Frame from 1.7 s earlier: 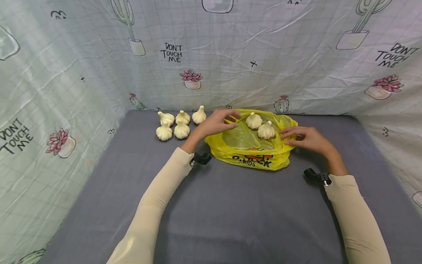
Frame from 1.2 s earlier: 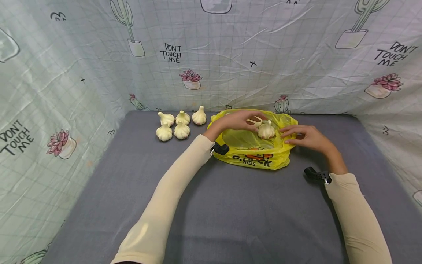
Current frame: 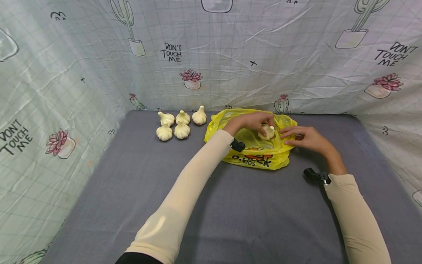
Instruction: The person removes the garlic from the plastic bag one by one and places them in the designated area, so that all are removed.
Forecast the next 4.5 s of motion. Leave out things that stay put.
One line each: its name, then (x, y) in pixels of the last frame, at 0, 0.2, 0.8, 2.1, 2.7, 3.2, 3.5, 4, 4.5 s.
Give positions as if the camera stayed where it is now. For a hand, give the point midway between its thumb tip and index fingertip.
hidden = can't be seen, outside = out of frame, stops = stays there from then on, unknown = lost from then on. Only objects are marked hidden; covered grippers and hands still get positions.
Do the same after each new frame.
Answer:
white garlic bulb: (267, 132) (267, 132) (264, 133) (233, 129) (220, 132) (208, 134) (204, 134) (200, 131) (200, 129)
left hand: (269, 132) (272, 132) (268, 133) (238, 129) (223, 130) (210, 131) (206, 131) (202, 126) (200, 125)

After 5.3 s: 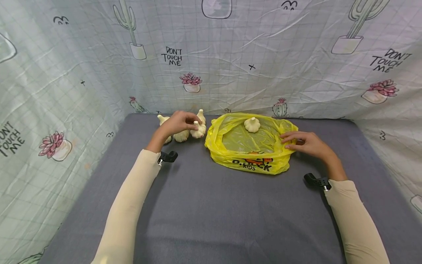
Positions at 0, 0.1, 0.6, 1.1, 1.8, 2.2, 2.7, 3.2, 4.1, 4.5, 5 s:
white garlic bulb: (252, 125) (252, 125) (252, 125) (252, 125) (252, 125) (252, 125) (252, 125) (253, 125) (253, 127) (252, 127) (244, 128)
left hand: (199, 126) (198, 127) (197, 128) (199, 124) (231, 119) (245, 118) (255, 119) (257, 120) (256, 121) (255, 121) (247, 122)

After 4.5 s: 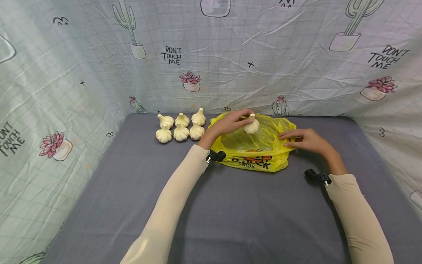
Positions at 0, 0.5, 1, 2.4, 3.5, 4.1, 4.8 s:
white garlic bulb: (251, 125) (243, 126) (233, 130) (213, 135) (193, 138) (181, 139) (170, 140)
left hand: (254, 119) (246, 120) (236, 124) (215, 130) (195, 132) (182, 133) (170, 135)

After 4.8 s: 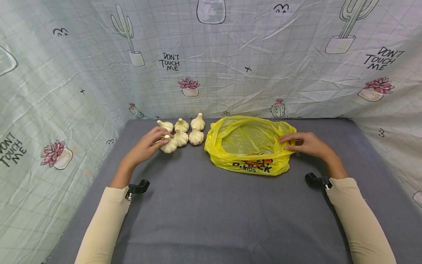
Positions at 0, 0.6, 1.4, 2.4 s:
white garlic bulb: (169, 144) (165, 146) (162, 151) (160, 154)
left hand: (169, 140) (165, 142) (161, 145) (157, 149)

